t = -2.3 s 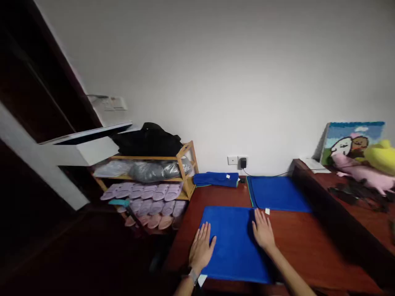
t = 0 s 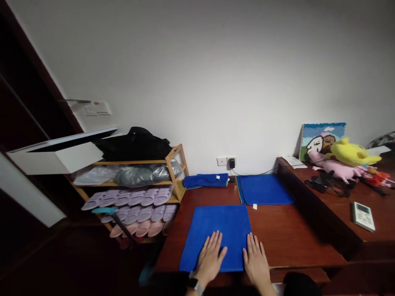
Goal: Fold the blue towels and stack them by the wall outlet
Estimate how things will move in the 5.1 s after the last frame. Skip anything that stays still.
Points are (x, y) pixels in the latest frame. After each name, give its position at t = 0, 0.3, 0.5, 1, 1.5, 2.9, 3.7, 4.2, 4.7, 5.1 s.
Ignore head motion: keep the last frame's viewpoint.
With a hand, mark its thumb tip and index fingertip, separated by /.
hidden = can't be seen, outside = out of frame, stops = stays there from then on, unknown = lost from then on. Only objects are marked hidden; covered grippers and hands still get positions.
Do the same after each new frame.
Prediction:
left hand: (224, 249)/(223, 232) (202, 250)/(200, 233) (201, 251)/(200, 234) (205, 242)/(202, 229) (233, 217)/(230, 208) (207, 214)/(204, 206) (238, 220)/(236, 210) (208, 220)/(204, 211) (208, 220)/(204, 210) (228, 222)/(227, 211)
right hand: (244, 250)/(247, 236) (244, 251)/(247, 237) (243, 237)/(246, 228) (238, 216)/(242, 208) (238, 215)/(242, 207) unknown

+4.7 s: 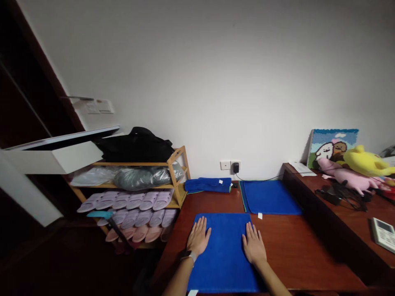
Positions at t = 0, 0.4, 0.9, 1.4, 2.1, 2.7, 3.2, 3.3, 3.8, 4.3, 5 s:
left hand: (210, 229)/(206, 218) (233, 233)/(231, 220) (205, 242)/(200, 230) (204, 242)/(198, 229) (214, 257)/(212, 239) (201, 257)/(199, 240) (248, 271)/(246, 248) (238, 272)/(236, 249) (200, 278)/(199, 255) (204, 274)/(202, 251) (211, 235)/(207, 223)
right hand: (243, 235)/(247, 224) (244, 235)/(248, 224) (243, 236)/(248, 225) (246, 248)/(249, 235) (246, 249)/(250, 235) (248, 264)/(251, 248) (248, 266)/(249, 249) (247, 265)/(250, 249) (247, 263)/(250, 247) (243, 236)/(246, 226) (244, 237)/(247, 226)

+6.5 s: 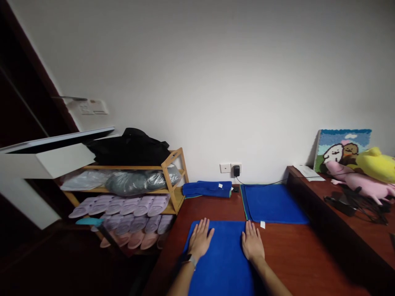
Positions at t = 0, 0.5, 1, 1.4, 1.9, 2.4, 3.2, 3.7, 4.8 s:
left hand: (214, 230)/(209, 219) (208, 230)/(202, 220) (192, 229)/(188, 221) (235, 236)/(234, 223) (206, 231)/(201, 220) (207, 231)/(201, 221) (234, 235)/(232, 223) (207, 231)/(202, 220) (217, 244)/(215, 230)

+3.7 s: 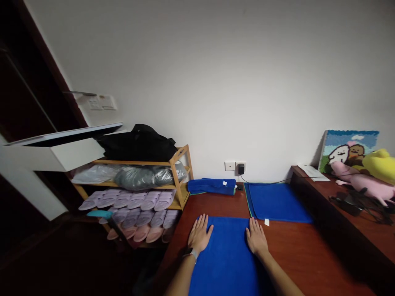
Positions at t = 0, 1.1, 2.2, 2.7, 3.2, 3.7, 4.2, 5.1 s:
left hand: (213, 226)/(207, 216) (223, 239)/(220, 225) (254, 256)/(252, 237) (201, 255)/(196, 239) (202, 254)/(198, 237) (250, 275)/(248, 252) (196, 272)/(194, 251) (253, 252)/(251, 235)
right hand: (247, 228)/(251, 219) (248, 233)/(251, 222) (251, 255)/(250, 240) (251, 252)/(254, 238) (256, 274)/(259, 256) (255, 274)/(256, 255) (255, 272)/(257, 254) (250, 250)/(249, 236)

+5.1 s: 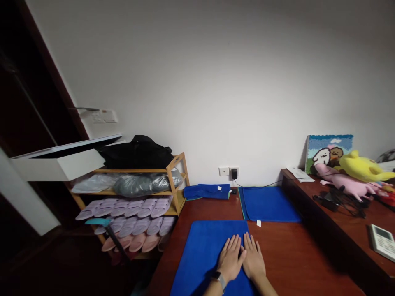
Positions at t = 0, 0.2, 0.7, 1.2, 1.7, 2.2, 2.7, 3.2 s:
left hand: (244, 250)/(243, 236) (219, 247)/(216, 233) (204, 246)/(199, 232) (212, 241)/(210, 228) (225, 230)/(222, 220) (203, 229)/(200, 219) (211, 247)/(208, 234) (195, 253)/(191, 239)
right hand: (242, 250)/(242, 237) (242, 246)/(245, 234) (240, 232)/(243, 223) stops

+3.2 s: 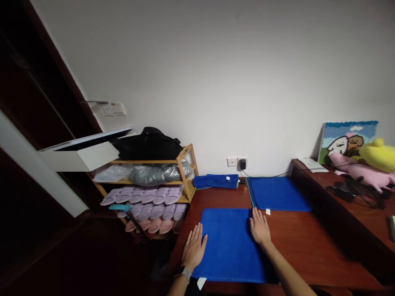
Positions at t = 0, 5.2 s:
blue towel: (230, 243) (223, 261)
left hand: (206, 236)/(202, 224) (179, 253)/(183, 244)
right hand: (252, 220)/(254, 210) (279, 263)/(265, 253)

